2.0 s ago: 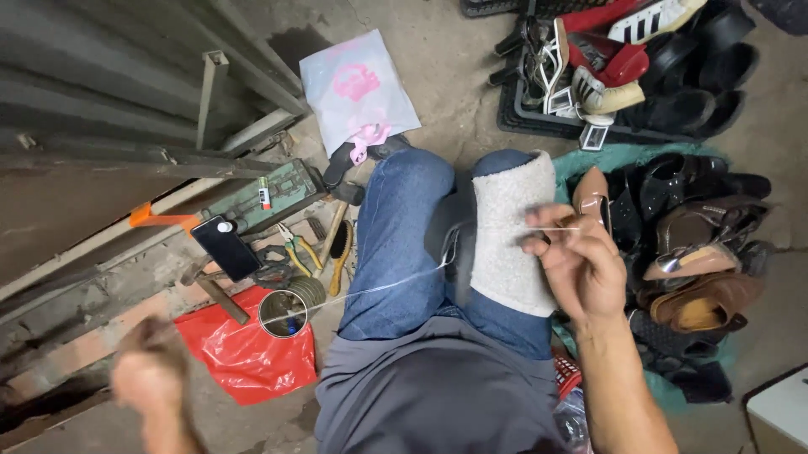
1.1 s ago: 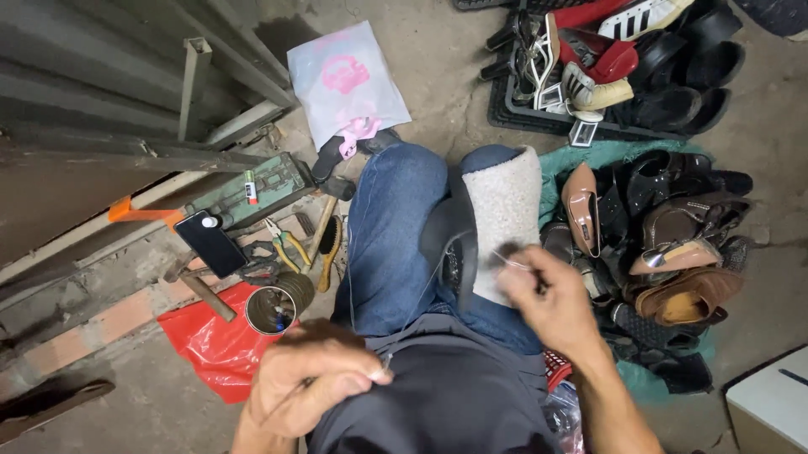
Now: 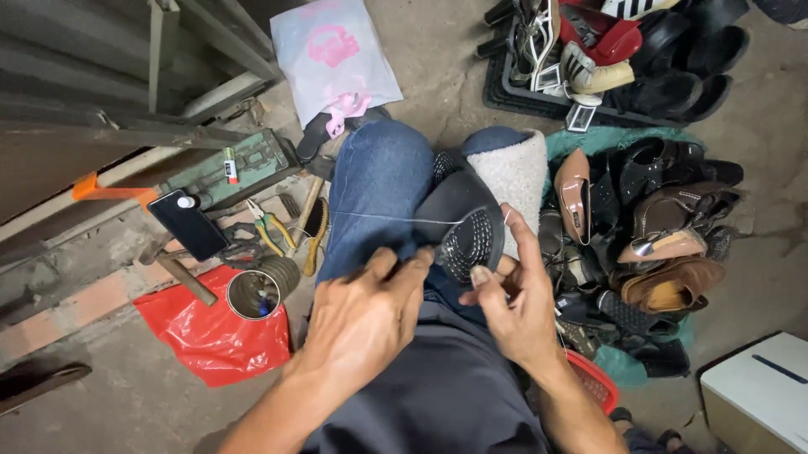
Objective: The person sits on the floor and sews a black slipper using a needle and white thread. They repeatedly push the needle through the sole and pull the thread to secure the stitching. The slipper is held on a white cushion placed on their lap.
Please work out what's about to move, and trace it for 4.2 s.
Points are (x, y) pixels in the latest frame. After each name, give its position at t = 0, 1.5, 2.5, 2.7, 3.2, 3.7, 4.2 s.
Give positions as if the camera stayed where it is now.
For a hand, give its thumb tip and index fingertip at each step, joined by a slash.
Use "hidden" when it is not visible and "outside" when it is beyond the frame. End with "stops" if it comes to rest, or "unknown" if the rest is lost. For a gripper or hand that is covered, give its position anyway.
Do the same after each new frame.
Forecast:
black slipper: (460, 221) (473, 219) (457, 212) (438, 210) (436, 218) (452, 219) (430, 219)
sewing needle (awl): hidden hidden hidden hidden (457, 211) (433, 216) (377, 228)
white thread: (398, 219) (398, 219) hidden hidden hidden (466, 213) (458, 219)
left hand: (416, 287)/(428, 249) (446, 256)/(459, 248) (442, 218)/(453, 209) (415, 213)/(414, 213) (417, 213)/(407, 232) (439, 221)/(422, 230) (392, 230)/(361, 244)
right hand: (477, 271)/(506, 211) (470, 251)/(484, 256) (444, 261)/(478, 224) (483, 259)/(497, 238) (482, 227)/(478, 225) (481, 217)/(471, 203) (478, 228)/(480, 200)

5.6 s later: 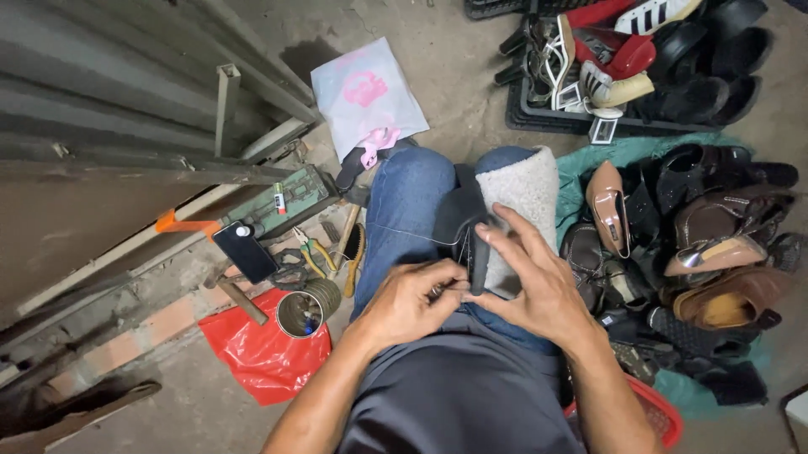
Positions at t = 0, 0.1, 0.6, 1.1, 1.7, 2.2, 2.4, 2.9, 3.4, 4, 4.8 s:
black slipper: (463, 230) (462, 230) (469, 230) (472, 225) (477, 224) (464, 228) (470, 227) (478, 228) (492, 230) (494, 221) (498, 220)
sewing needle (awl): (448, 289) (480, 296) (464, 267) (423, 269) hidden hidden hidden hidden hidden (461, 241) (476, 239)
white thread: (414, 235) (414, 235) (423, 233) (460, 244) (404, 269) (462, 245) (398, 278) (618, 240) (431, 249) stops
left hand: (459, 287)/(465, 286) (458, 283)/(456, 292) (447, 254)/(451, 235) (439, 266)/(443, 271) (178, 375)/(170, 386) (452, 293)/(464, 275) (461, 302)/(477, 265) (474, 300)/(493, 262) (487, 300)/(508, 264) (429, 288)/(439, 247) (468, 269)/(477, 240)
right hand: (471, 296)/(477, 229) (472, 296)/(478, 229) (470, 288)/(483, 220) (475, 292)/(487, 220) (478, 296)/(502, 222) (492, 295)/(510, 224) (519, 255)/(529, 279) (748, 268)/(694, 302) (538, 313)/(552, 277) (516, 270)/(502, 287) (512, 272)/(504, 295)

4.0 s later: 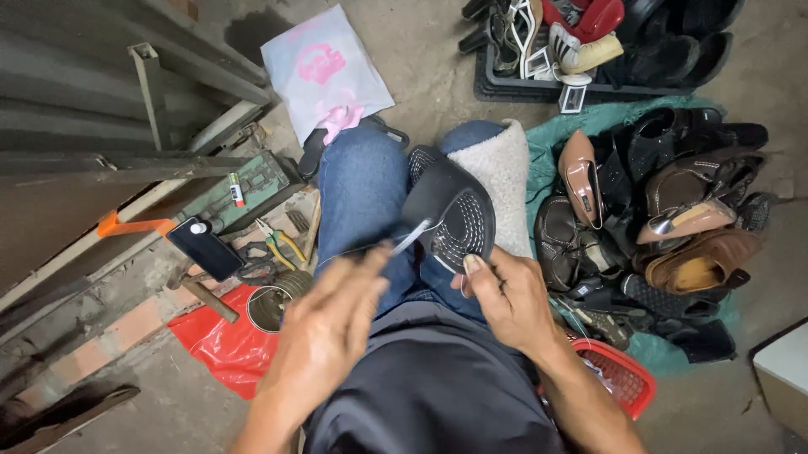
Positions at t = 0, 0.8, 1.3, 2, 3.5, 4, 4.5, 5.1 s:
black slipper: (448, 212) (451, 211) (453, 214) (459, 207) (436, 206) (416, 211) stops
sewing needle (awl): (410, 237) (429, 233) (440, 239) hidden (433, 210) (428, 209) (423, 209) (430, 215)
white thread: (374, 251) (374, 251) (374, 251) hidden hidden hidden hidden (445, 214)
left hand: (378, 291)/(387, 246) (422, 265)/(430, 234) (434, 268)/(436, 240) (421, 245)/(438, 229) (417, 220)/(439, 211) (381, 230)/(388, 227) (389, 214)/(388, 237) (402, 221)/(391, 237)
right hand: (474, 262)/(462, 279) (469, 265)/(463, 289) (454, 270)/(471, 247) (471, 233)/(488, 262) (442, 251)/(459, 222) (513, 224)/(521, 231) (458, 238)/(455, 238) (443, 228)/(434, 211)

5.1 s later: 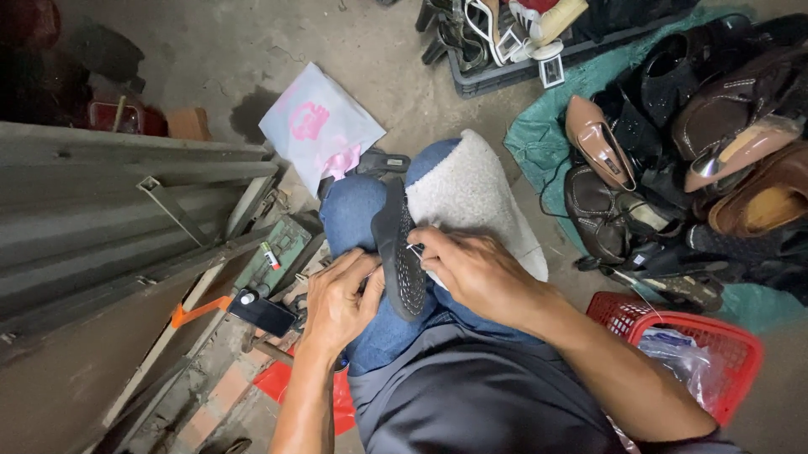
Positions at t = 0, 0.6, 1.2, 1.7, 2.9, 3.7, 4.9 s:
black slipper: (399, 252) (395, 259) (384, 265) (399, 259) (428, 243) (430, 255) (439, 231)
sewing needle (awl): (412, 248) (352, 298) (319, 327) hidden hidden hidden (414, 271)
white thread: (417, 250) (413, 260) (372, 291) (369, 285) (425, 284) (534, 238) hidden
left hand: (384, 264)/(382, 279) (354, 320)/(326, 305) (344, 307)/(341, 306) (381, 292)/(387, 277) (262, 395)/(255, 393) (434, 328)/(449, 283) (389, 312)/(399, 283)
right hand: (424, 260)/(411, 245) (448, 266)/(426, 262) (429, 349)/(406, 262) (427, 319)/(413, 246) (457, 309)/(456, 225) (572, 209)/(582, 233) (471, 261)/(489, 261)

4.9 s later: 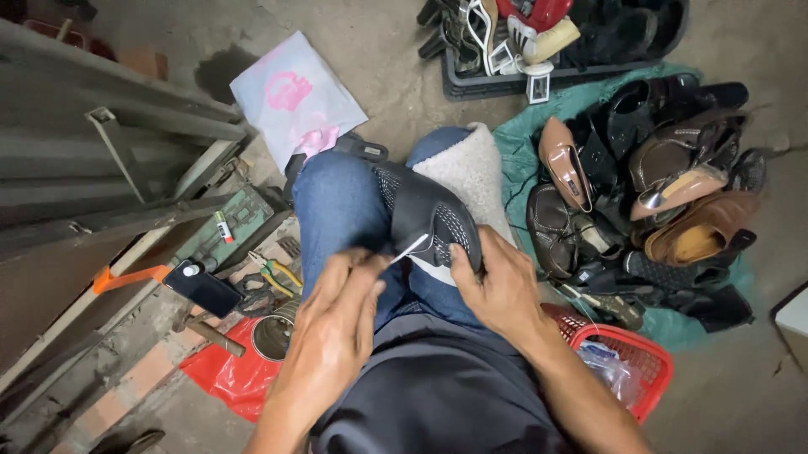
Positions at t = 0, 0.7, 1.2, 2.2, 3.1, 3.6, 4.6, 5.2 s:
black slipper: (429, 217) (431, 217) (428, 218) (409, 220) (395, 220) (394, 223) (393, 228) (388, 231)
sewing needle (awl): (408, 250) (419, 247) (414, 242) (405, 232) (404, 217) (403, 223) (315, 297) (373, 259)
white thread: hidden (354, 269) (354, 269) hidden hidden (434, 223) (360, 266) (382, 258)
left hand: (376, 289)/(390, 260) (408, 283)/(412, 244) (405, 281)/(414, 242) (391, 240)/(402, 245) (374, 228)/(367, 254) (378, 237)/(362, 262) (336, 304)/(299, 324) (377, 263)/(373, 237)
right hand: (457, 250)/(471, 253) (455, 249)/(464, 254) (455, 249)/(464, 251) (410, 261)/(430, 253) (455, 260)/(437, 268) (456, 228)/(445, 233) (443, 257)/(424, 256) (407, 298)/(412, 232)

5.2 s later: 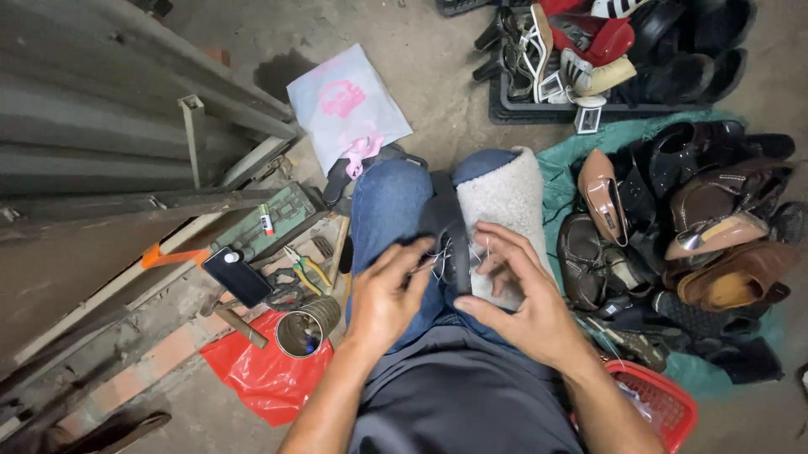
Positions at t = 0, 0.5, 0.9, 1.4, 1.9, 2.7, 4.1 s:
black slipper: (446, 237) (447, 237) (453, 237) (456, 235) (459, 232) (459, 237) (473, 233)
sewing needle (awl): (427, 262) (455, 293) (448, 289) (413, 301) (87, 409) (424, 286) hidden
white thread: (441, 261) (449, 265) (457, 262) (449, 267) (324, 310) (449, 262) (370, 297)
left hand: (429, 267)/(429, 241) (461, 314)/(450, 337) (453, 287)/(441, 279) (438, 299)/(435, 300) (127, 381)/(147, 407) (423, 291)/(439, 278) (469, 302)/(496, 270)
right hand: (461, 302)/(473, 240) (464, 298)/(473, 259) (475, 299)/(484, 266) (480, 297)/(488, 262) (486, 289)/(489, 254) (501, 264)/(498, 252) (499, 303)/(512, 268)

